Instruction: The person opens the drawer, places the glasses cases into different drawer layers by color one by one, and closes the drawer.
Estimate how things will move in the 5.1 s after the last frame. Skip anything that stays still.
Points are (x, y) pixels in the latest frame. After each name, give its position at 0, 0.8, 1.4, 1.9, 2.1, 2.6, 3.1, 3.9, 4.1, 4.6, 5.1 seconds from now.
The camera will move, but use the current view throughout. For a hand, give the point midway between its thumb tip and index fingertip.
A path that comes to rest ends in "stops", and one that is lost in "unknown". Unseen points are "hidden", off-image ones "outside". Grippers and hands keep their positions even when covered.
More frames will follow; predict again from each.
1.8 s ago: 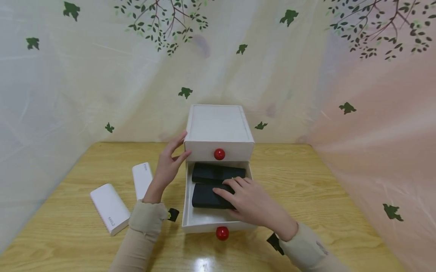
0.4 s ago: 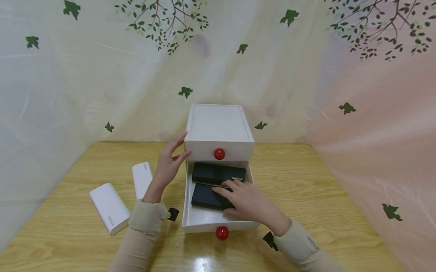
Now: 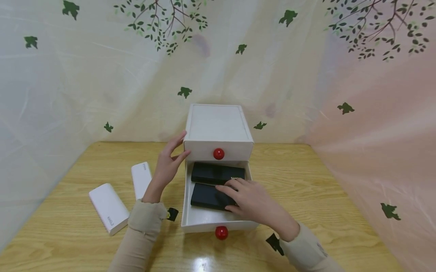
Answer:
black rectangular case: (219, 197) (221, 199) (221, 199) (221, 199) (221, 199) (221, 199) (221, 196) (219, 185) (219, 183) (218, 175) (218, 167)
white drawer with red knob: (220, 220) (220, 220) (220, 220) (220, 220) (220, 220) (220, 220) (220, 216) (218, 203) (218, 200) (218, 188) (218, 178)
right hand: (221, 199) (228, 222) (225, 249) (226, 244) (225, 243) (222, 239) (221, 231) (219, 214) (218, 210) (219, 197) (218, 186)

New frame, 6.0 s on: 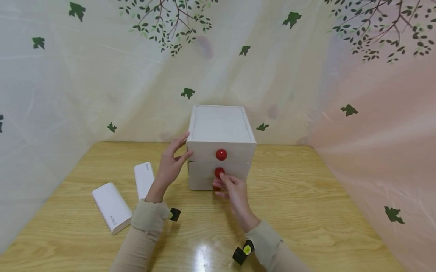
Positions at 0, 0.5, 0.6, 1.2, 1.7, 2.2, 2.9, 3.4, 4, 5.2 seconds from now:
white drawer with red knob: (211, 184) (211, 184) (211, 184) (211, 184) (211, 184) (211, 184) (211, 184) (211, 184) (211, 184) (220, 184)
right hand: (220, 175) (220, 174) (219, 174) (239, 165) (248, 144) (245, 138) stops

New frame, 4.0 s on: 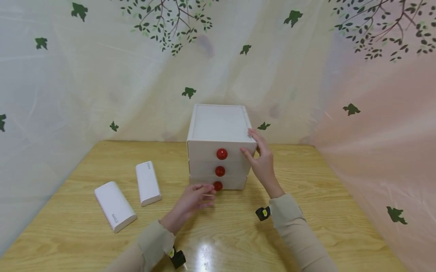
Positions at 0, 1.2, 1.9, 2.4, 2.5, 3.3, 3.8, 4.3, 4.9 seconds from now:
white drawer with red knob: (218, 182) (219, 183) (219, 182) (219, 182) (219, 183) (219, 192) (219, 195) (219, 197) (219, 201)
left hand: (214, 188) (221, 188) (221, 187) (220, 187) (221, 188) (221, 203) (221, 209) (221, 214) (222, 220)

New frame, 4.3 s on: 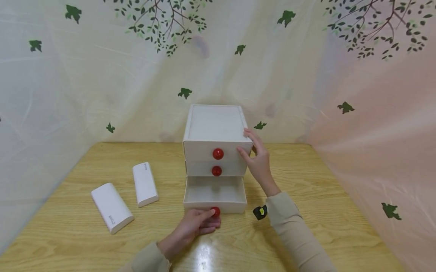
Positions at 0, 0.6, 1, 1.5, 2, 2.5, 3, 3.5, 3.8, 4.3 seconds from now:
white drawer with red knob: (215, 196) (215, 200) (215, 201) (215, 204) (217, 205) stops
left hand: (218, 213) (219, 220) (218, 224) (217, 228) (219, 234) (221, 238) (218, 238) (200, 238) (189, 238) (166, 207)

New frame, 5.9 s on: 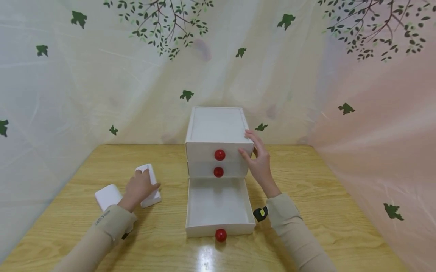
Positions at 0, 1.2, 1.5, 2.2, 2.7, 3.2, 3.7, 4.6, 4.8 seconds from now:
white rectangular case: (151, 185) (163, 184) (164, 184) (164, 183) (161, 186) (161, 187) (166, 188) (197, 198) (202, 200)
left hand: (153, 180) (166, 182) (165, 184) (163, 186) (160, 189) (159, 190) (164, 194) (191, 205) (196, 207)

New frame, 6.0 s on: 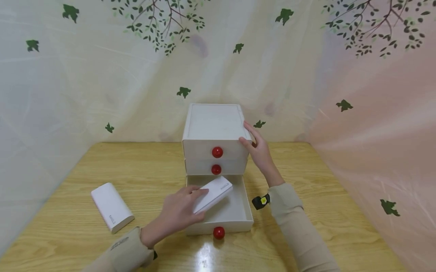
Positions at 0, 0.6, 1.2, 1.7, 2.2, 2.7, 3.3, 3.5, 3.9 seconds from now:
white rectangular case: (211, 195) (214, 194) (220, 194) (221, 194) (220, 193) (220, 191) (219, 186) stops
left hand: (207, 202) (210, 199) (216, 198) (217, 198) (215, 198) (214, 193) (210, 189) stops

